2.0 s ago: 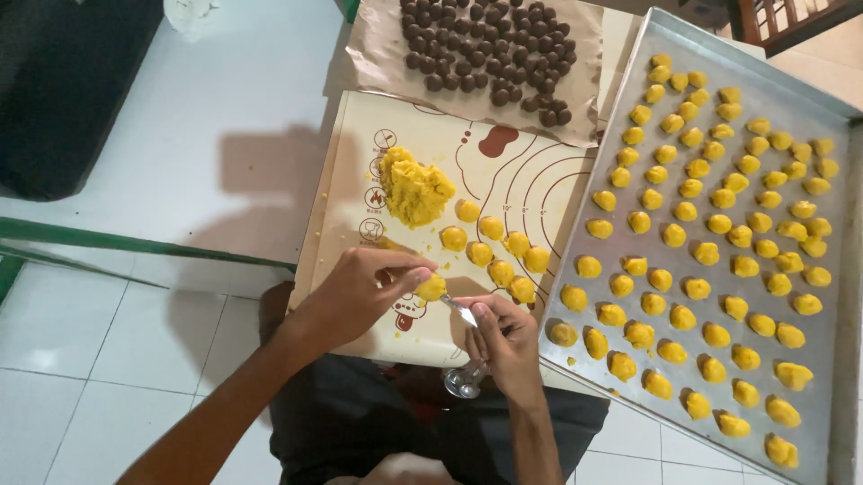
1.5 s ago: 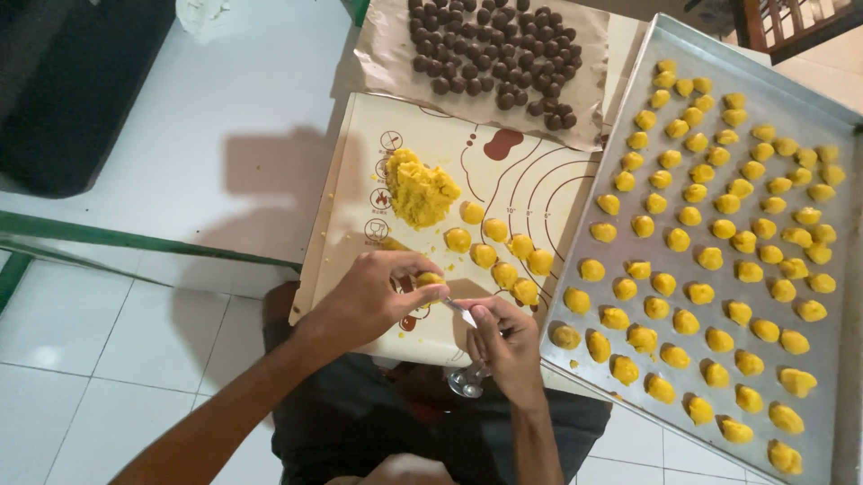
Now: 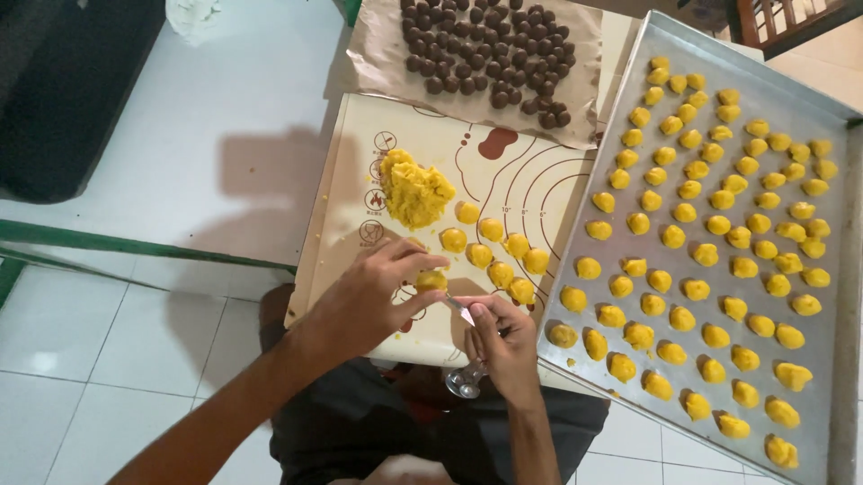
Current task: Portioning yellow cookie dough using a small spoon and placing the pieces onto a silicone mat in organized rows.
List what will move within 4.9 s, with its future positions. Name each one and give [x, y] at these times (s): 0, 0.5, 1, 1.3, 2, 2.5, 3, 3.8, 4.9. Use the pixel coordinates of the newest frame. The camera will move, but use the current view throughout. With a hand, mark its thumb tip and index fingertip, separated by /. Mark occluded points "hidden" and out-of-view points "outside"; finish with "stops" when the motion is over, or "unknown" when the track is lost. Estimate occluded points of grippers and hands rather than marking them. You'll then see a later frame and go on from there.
metal measuring spoon set: [468, 322] [465, 327] [465, 328] [465, 326] [496, 355] [531, 419] [531, 421] [509, 411] [512, 406]
yellow dough ball: [430, 283] [426, 291] [424, 293] [430, 293] [441, 279] [509, 315] stops
left hand: [443, 299]/[448, 263] [432, 310]/[438, 288] [425, 310]/[439, 290] [423, 296]/[438, 283] [456, 294]/[461, 280] [499, 325]/[516, 306] [508, 332]/[515, 297] [450, 283]/[427, 231] [424, 305]/[425, 257]
right hand: [473, 305]/[452, 303] [469, 311]/[448, 312] [467, 312]/[445, 314] [467, 310]/[446, 311] [509, 339]/[484, 335] [542, 406]/[518, 403] [543, 409]/[520, 405] [520, 397]/[499, 397] [524, 392]/[504, 390]

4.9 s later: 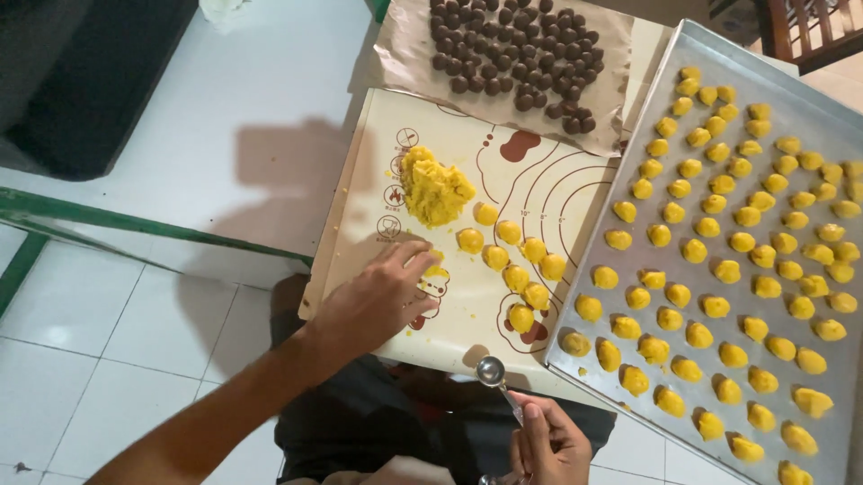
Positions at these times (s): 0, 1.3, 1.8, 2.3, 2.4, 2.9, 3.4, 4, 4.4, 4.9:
metal measuring spoon set: [516, 414] [506, 397] [510, 394] [487, 345] [485, 339] [477, 326] [501, 347] [517, 359] [518, 359] [501, 360]
yellow dough ball: [434, 269] [437, 281] [439, 285] [434, 290] [446, 294] [465, 296] [483, 297] [500, 310] [499, 310] [480, 313]
left hand: [435, 306]/[438, 258] [439, 317]/[455, 287] [423, 309]/[448, 294] [449, 301]/[456, 295] [449, 301]/[465, 290] [429, 296]/[468, 255] [418, 294]/[423, 280] [425, 318]/[458, 298] [443, 301]/[460, 288] [426, 181]/[433, 157]
right hand: [530, 401]/[509, 397] [522, 383]/[498, 378] [525, 379]/[503, 372] [497, 326]/[473, 324] [490, 317]/[468, 317] [484, 307]/[464, 303] [519, 332]/[499, 322] [535, 346]/[514, 334] [534, 345]/[513, 335] [516, 346]/[493, 339]

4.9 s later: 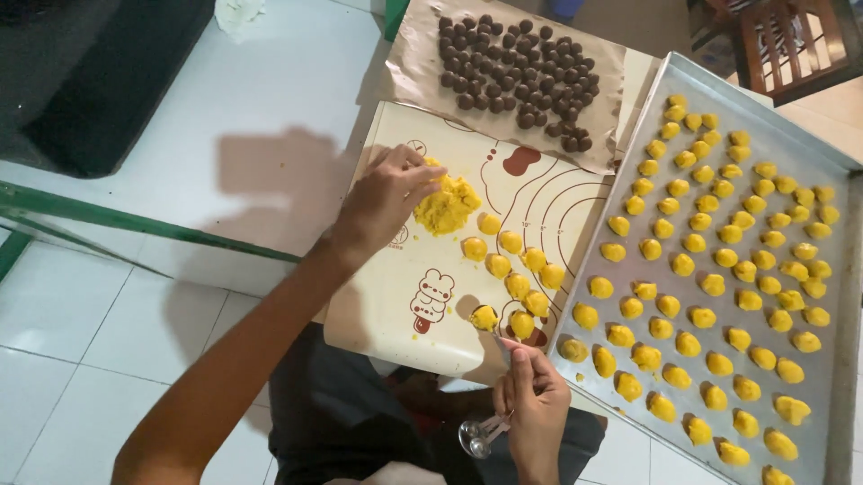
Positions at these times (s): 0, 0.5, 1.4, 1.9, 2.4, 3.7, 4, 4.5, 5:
metal measuring spoon set: [504, 364] [501, 356] [491, 349] [487, 337] [481, 327] [477, 322] [478, 328] stops
yellow dough ball: [484, 318] [479, 312] [470, 300] [467, 293] [463, 286] [452, 285] [447, 290] [439, 296] [436, 290]
left hand: [434, 190]/[441, 167] [436, 190]/[434, 176] [440, 282]/[447, 262] [453, 320]/[483, 285] [453, 324]/[465, 265] [434, 320]/[469, 283] [438, 311]/[443, 259] [442, 310]/[459, 284] [454, 298]/[459, 284]
right hand: [519, 350]/[496, 344] [514, 341]/[492, 334] [507, 336]/[486, 325] [502, 322]/[480, 315] [493, 315]/[471, 308] [483, 310]/[465, 310] [484, 311]/[464, 311] stops

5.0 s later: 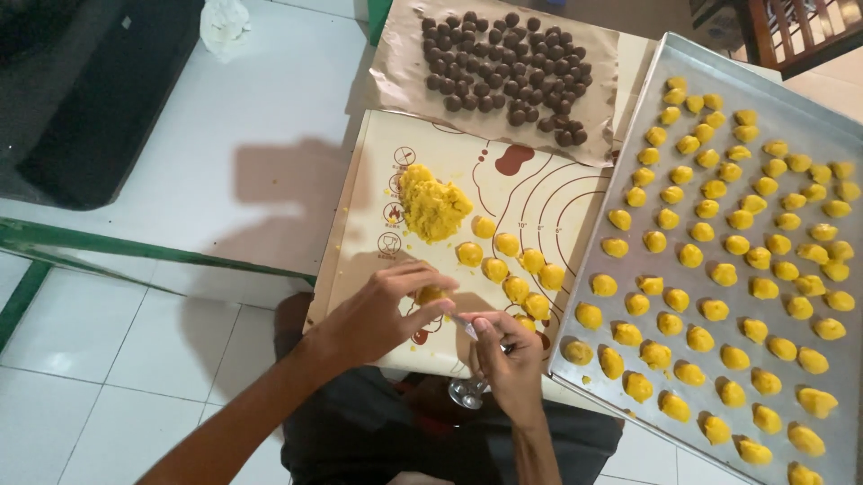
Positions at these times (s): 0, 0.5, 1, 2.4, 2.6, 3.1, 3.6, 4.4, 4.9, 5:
yellow dough ball: [431, 298] [445, 284] [447, 284] [452, 283] [455, 280] [452, 281] [447, 291] [452, 292] stops
left hand: [449, 305]/[454, 291] [409, 258]/[408, 242] [423, 269]/[434, 242] [449, 301]/[446, 271] [423, 269]/[421, 249] [444, 272]/[442, 252] [454, 285]/[460, 283] [449, 312]/[466, 262] [460, 334]/[442, 255] [465, 338]/[443, 260]
right hand: [477, 322]/[458, 321] [487, 313]/[467, 312] [488, 312]/[467, 311] [493, 311]/[472, 308] [494, 309]/[472, 307] [490, 309]/[470, 308] [487, 317]/[465, 315] stops

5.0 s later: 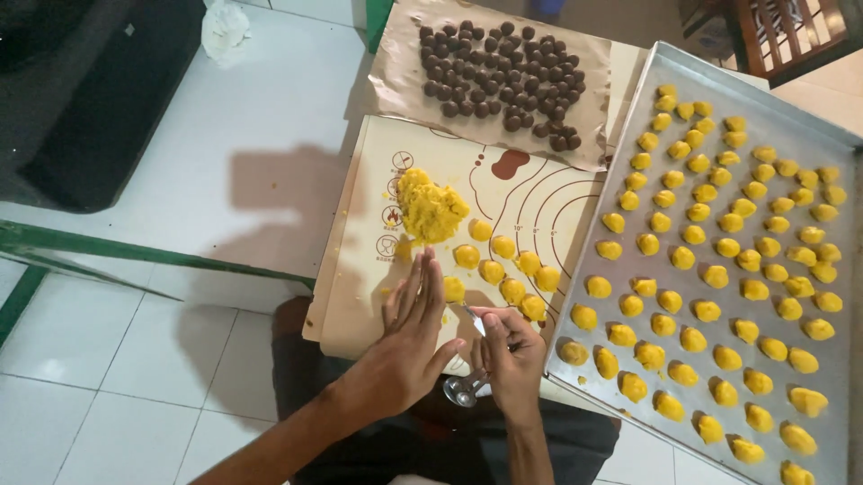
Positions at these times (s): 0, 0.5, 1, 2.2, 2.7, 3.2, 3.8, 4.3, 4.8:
metal measuring spoon set: [479, 333] [469, 336] [480, 370] [527, 393] [536, 407] [531, 418] [521, 409] [519, 411] [516, 415]
yellow dough ball: [453, 290] [437, 296] [451, 320] [495, 341] [493, 316] stops
left hand: [462, 337]/[440, 260] [441, 315]/[453, 289] [449, 340]/[458, 316] [497, 346]/[513, 327] [498, 322]/[507, 311] [446, 298]/[428, 252] [415, 274]/[407, 244] [414, 258]/[416, 239] [387, 181]/[429, 167]
right hand: [487, 316]/[466, 315] [477, 322]/[459, 322] [486, 353]/[467, 356] [541, 373]/[517, 374] [550, 392]/[527, 390] [546, 405]/[522, 406] [533, 399]/[514, 402] [530, 404]/[513, 403] [526, 409]/[508, 407]

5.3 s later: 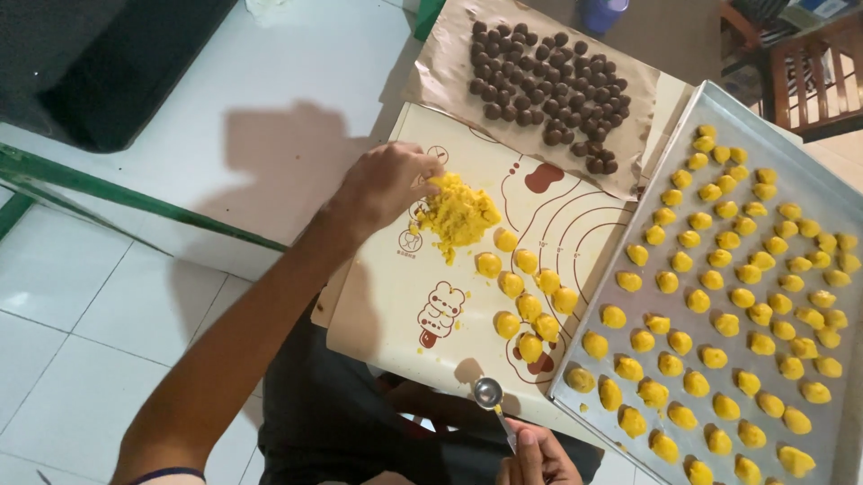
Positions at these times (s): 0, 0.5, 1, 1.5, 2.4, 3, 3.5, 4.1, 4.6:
metal measuring spoon set: [508, 434] [508, 424] [510, 394] [496, 374] [480, 371] [484, 366] [486, 369] stops
yellow dough piece: hidden hidden hidden [433, 263] [452, 318] [466, 316] [469, 328] [463, 324] [475, 332]
left hand: [438, 196]/[442, 172] [425, 193]/[427, 180] [425, 205]/[439, 173] [438, 276]/[450, 251] [447, 324]/[471, 300] [423, 257]/[432, 241] [451, 320]/[489, 295] [455, 304]/[462, 295] [469, 355]/[483, 300]
right hand: [522, 427]/[502, 423] [522, 412]/[501, 414] [529, 386]/[506, 382] [512, 360]/[487, 358] [493, 353]/[470, 349] [499, 355]/[481, 348] stops

